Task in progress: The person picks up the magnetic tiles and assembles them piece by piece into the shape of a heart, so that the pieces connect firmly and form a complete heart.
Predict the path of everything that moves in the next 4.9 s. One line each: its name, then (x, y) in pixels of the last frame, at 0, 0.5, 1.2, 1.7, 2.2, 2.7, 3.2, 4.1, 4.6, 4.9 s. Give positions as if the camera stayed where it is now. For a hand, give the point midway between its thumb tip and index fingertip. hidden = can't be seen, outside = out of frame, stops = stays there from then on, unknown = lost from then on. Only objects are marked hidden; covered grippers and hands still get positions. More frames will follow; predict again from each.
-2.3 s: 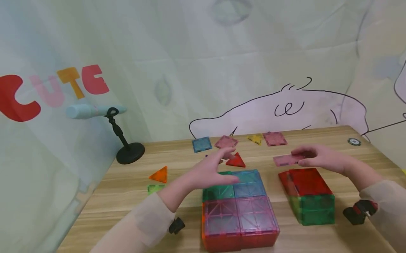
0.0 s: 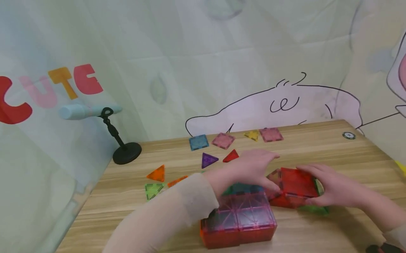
square box of magnetic tiles: (237, 208) (237, 208) (237, 208) (237, 208) (237, 208) (237, 208) (237, 208) (234, 205) (257, 201) (272, 199)
red and green trapezoid tile block: (296, 188) (298, 191) (302, 190) (303, 179) (306, 178) (303, 179) (304, 181) (278, 192) (298, 188) (316, 187)
left hand: (271, 172) (285, 185) (273, 168) (245, 157) (230, 151) (228, 150) (222, 155) (205, 180) (224, 176) (231, 166)
right hand: (291, 184) (295, 187) (299, 179) (303, 167) (312, 165) (309, 166) (306, 166) (271, 181) (290, 174) (305, 174)

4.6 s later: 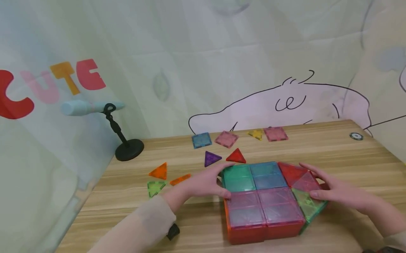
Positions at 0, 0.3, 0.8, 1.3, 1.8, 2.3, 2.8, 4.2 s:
square box of magnetic tiles: (261, 202) (277, 200) stops
red and green trapezoid tile block: (304, 189) (322, 189) stops
purple triangle tile: (211, 158) (211, 158) (211, 155) (211, 158) (208, 163) (208, 166) (202, 166) (197, 169)
red triangle tile: (236, 156) (236, 156) (231, 158) (221, 162) (221, 162) (220, 164) (213, 168) hidden
orange triangle tile: (180, 180) (180, 180) (180, 180) (180, 180) (187, 180) (203, 180) (194, 182) (190, 180)
left hand: (227, 176) (235, 165) (221, 170) (207, 168) (189, 171) (205, 166) (203, 166) (250, 144)
right hand: (295, 175) (311, 175) stops

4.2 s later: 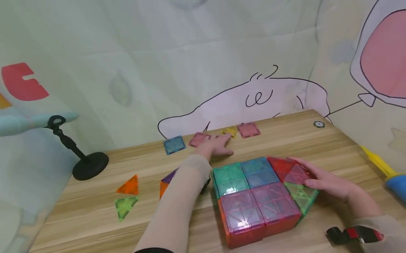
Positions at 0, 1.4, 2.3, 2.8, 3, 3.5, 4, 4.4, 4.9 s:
orange triangle tile: (129, 186) (129, 186) (129, 186) (128, 183) (125, 189) (124, 188) (124, 184) (123, 194) (122, 197)
yellow triangle tile: (230, 131) (209, 158) (146, 176) (143, 178) (141, 179) (140, 180) (140, 178) (136, 186) (134, 190)
lime green triangle tile: (125, 206) (125, 206) (125, 206) (125, 206) (122, 205) (121, 206) (119, 205) (120, 217) (122, 223)
left hand: (225, 142) (205, 148) (141, 167) (136, 184) (132, 191) (128, 187) (126, 180) (127, 188) (128, 190)

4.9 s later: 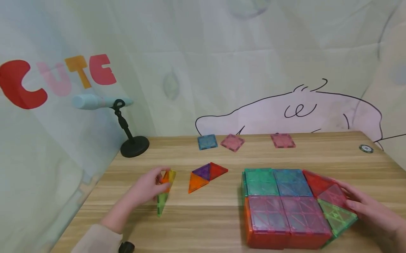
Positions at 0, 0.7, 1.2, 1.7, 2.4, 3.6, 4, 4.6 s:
purple triangle tile: (204, 171) (206, 169) (210, 179) (206, 188) (196, 186) (195, 190) stops
red triangle tile: (218, 170) (218, 170) (219, 175) (212, 181) (200, 181) stops
orange triangle tile: (197, 183) (197, 186) (197, 196) (201, 208) (194, 210) stops
orange triangle tile: (166, 180) (165, 181) (165, 181) (165, 181) (165, 181) (165, 181) (163, 181) (177, 154)
yellow triangle tile: (172, 176) (172, 176) (172, 176) (172, 176) (172, 176) (172, 176) (171, 177) (193, 149)
lime green triangle tile: (161, 202) hidden hidden (159, 198) (159, 198) (159, 198) (159, 202) (165, 173)
left hand: (164, 175) (205, 165) (207, 175) (202, 183) (195, 183) (156, 148) (159, 178) (170, 151)
right hand: (325, 187) (326, 188) (325, 187) (337, 176) (341, 170) (340, 169) (320, 167) (270, 160)

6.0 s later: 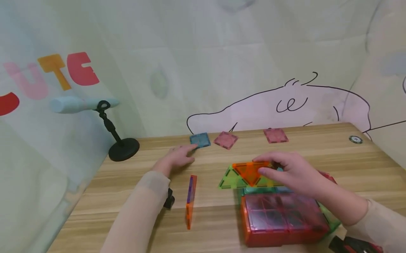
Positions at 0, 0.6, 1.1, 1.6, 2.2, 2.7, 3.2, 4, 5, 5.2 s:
orange triangle tile: (250, 172) (251, 173) (251, 167) (249, 164) (238, 171) (224, 158) (210, 147) (209, 151) (206, 159) (206, 160)
yellow triangle tile: (266, 182) (268, 182) (267, 176) (263, 175) (251, 181) (237, 167) (224, 155) (224, 159) (219, 166) (219, 166)
lime green triangle tile: (232, 180) (234, 182) (236, 174) (233, 170) (226, 177) (210, 167) (199, 152) (199, 154) (198, 163) (197, 163)
blue square tile: (200, 141) (191, 155) (188, 146) (215, 172) (211, 184) (197, 172) (186, 157) (189, 157) (187, 168) (186, 169)
left hand: (190, 150) (184, 156) (181, 148) (211, 163) (207, 175) (192, 164) (184, 149) (186, 150) (186, 160) (186, 162)
right hand: (247, 166) (249, 167) (249, 162) (246, 160) (236, 168) (221, 155) (209, 145) (205, 149) (205, 158) (204, 159)

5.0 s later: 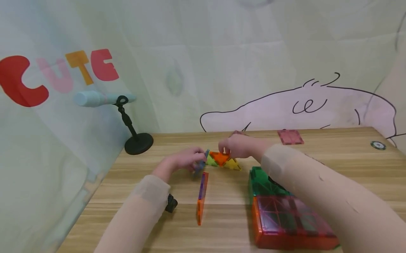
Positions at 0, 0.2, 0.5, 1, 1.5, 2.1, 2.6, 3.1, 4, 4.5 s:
purple triangle tile: (203, 188) (203, 188) (203, 188) (203, 188) (203, 188) (220, 205) (220, 211) (218, 216) (229, 197) (232, 193)
red triangle tile: (206, 177) (206, 177) (206, 177) (206, 177) (206, 177) (223, 189) (228, 198) (230, 206) (244, 202) (246, 199)
orange triangle tile: (200, 210) (200, 210) (200, 210) (200, 210) (200, 210) (207, 208) (205, 212) (201, 212) (211, 195) (214, 190)
left hand: (199, 158) (198, 159) (197, 157) (198, 155) (202, 160) (212, 200) (208, 203) (207, 207) (208, 186) (210, 181)
right hand: (218, 156) (217, 157) (218, 158) (218, 159) (221, 154) (231, 163) (235, 174) stops

